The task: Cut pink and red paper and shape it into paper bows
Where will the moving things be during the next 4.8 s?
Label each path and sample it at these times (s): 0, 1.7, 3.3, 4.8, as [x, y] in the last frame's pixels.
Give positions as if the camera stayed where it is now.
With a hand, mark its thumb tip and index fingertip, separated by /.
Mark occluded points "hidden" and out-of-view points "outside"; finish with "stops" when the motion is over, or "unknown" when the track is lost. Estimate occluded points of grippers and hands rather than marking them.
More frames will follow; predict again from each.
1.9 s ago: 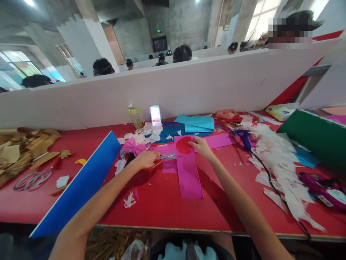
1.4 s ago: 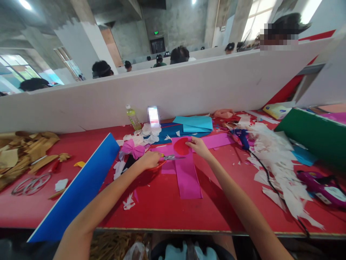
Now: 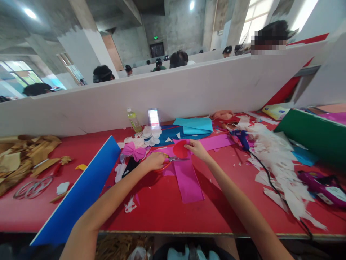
scissors with yellow and red handles: [168, 160] [163, 163] [160, 166] [157, 151]
red round paper template: [181, 149] [187, 143] [190, 143] [184, 170]
pink paper square: hidden [186, 145] [196, 148] [193, 147]
left hand: [168, 163]/[166, 159] [160, 166]/[165, 161] [156, 169]/[161, 163] [159, 154]/[155, 151]
right hand: [184, 146]/[183, 146] [189, 141]/[189, 142] [194, 140]/[192, 137] [188, 164]/[182, 159]

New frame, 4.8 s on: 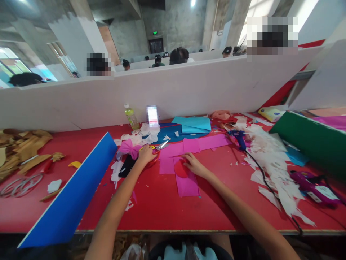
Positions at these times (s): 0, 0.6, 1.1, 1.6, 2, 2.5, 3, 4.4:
red round paper template: [182, 168] [183, 165] [184, 166] [183, 165] [183, 165] [184, 162] [185, 162] [186, 160]
folded pink paper strip: [187, 182] [187, 182] [187, 182] [187, 182] [187, 180] [190, 178] [192, 179] [193, 178]
left hand: [157, 152]/[153, 149] [183, 173]/[184, 165] [178, 168]/[180, 163] [176, 160]/[176, 161] [179, 159]/[178, 159] [180, 157]/[177, 158] [181, 156]/[177, 158] [173, 158]/[174, 159]
right hand: [186, 163]/[180, 158] [191, 161]/[186, 151] [186, 166]/[185, 163] [184, 170]/[185, 162] [184, 170]/[185, 161] [187, 160]/[190, 149] [187, 160]/[184, 160] [190, 156]/[198, 160]

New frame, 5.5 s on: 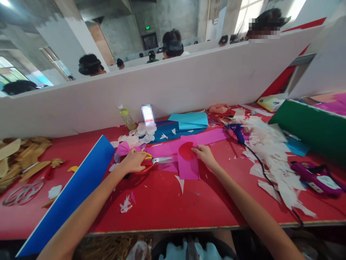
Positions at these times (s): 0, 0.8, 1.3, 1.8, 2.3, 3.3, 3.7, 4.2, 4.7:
scissors with yellow and red handles: hidden [164, 164] [165, 164] [164, 164] [168, 165] [170, 165] [172, 165] [170, 167] [174, 167]
folded pink paper strip: [189, 169] [188, 171] [187, 172] [187, 172] [187, 173] [186, 174] stops

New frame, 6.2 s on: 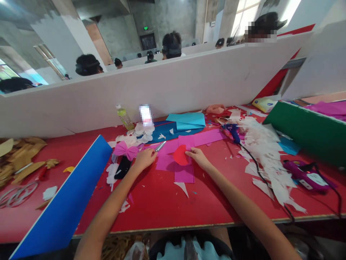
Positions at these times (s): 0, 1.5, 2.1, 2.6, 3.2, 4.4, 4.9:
red round paper template: [181, 155] [184, 174] [185, 175] [181, 165] [176, 156] [176, 162] [167, 160]
folded pink paper strip: [184, 175] [187, 175] [187, 176] [181, 167] [175, 166] [256, 145] [253, 145]
pink paper square: [184, 158] [192, 151] stops
left hand: [157, 153]/[154, 156] [178, 177]/[182, 175] [184, 184]/[181, 175] [173, 169]/[174, 170] [168, 163]/[168, 167] [168, 163]/[169, 166] [158, 160]/[162, 156]
right hand: [185, 152]/[185, 153] [198, 147]/[196, 143] [193, 152]/[189, 150] [189, 156]/[188, 159] [182, 159]/[184, 162] [251, 142]/[244, 144] [199, 150]/[200, 145]

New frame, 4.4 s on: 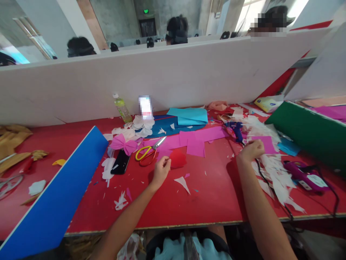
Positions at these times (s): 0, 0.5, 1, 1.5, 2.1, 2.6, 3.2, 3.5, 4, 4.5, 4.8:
red round paper template: [178, 158] [168, 157] [172, 158] [172, 159] [176, 158] stops
pink paper square: [196, 147] [195, 147] [194, 148] [188, 153] [179, 157] [174, 158] stops
left hand: [170, 160]/[171, 163] [159, 156]/[163, 152] [165, 158]/[168, 152] [167, 157]/[168, 157] [169, 157]/[171, 158] [167, 156]/[164, 149] [169, 156]/[167, 158] [169, 156]/[168, 155] [168, 157]/[166, 155] [169, 157]/[164, 162] [168, 156]/[163, 162]
right hand: [257, 141]/[249, 143] [201, 147]/[202, 142] [199, 149]/[201, 144] [190, 151]/[189, 147] [181, 151]/[178, 152] [178, 156]/[176, 154] stops

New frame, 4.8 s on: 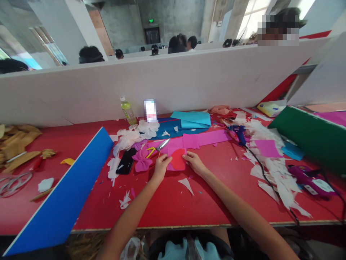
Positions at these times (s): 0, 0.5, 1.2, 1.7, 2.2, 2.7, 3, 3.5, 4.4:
scissors with yellow and red handles: [156, 149] [156, 149] [156, 149] [156, 149] [156, 149] [156, 149] [155, 153] [152, 146] [167, 155]
red round paper template: [179, 160] [179, 159] [180, 159] [178, 158] [179, 157] [182, 155] [182, 153] [185, 150] [187, 149]
pink paper square: [176, 160] [177, 160] [178, 159] [177, 159] [177, 158] [179, 155] [180, 153] [183, 151] [185, 149]
pink paper bow: [143, 160] [143, 160] [143, 160] [143, 160] [143, 160] [139, 156] [134, 165] stops
left hand: [172, 157]/[167, 162] [173, 157]/[169, 159] [173, 157]/[169, 162] [173, 157]/[171, 159] [171, 157]/[171, 159] [155, 156]/[152, 152] [153, 158]/[150, 154] [157, 150]/[157, 147] [163, 161]/[164, 153]
right hand: [182, 156]/[182, 156] [183, 156]/[183, 158] [183, 156]/[181, 157] [182, 158]/[180, 157] [183, 155]/[188, 160] [186, 152]/[192, 158] [188, 151]/[194, 157] [190, 149]/[197, 155] [193, 148]/[196, 155]

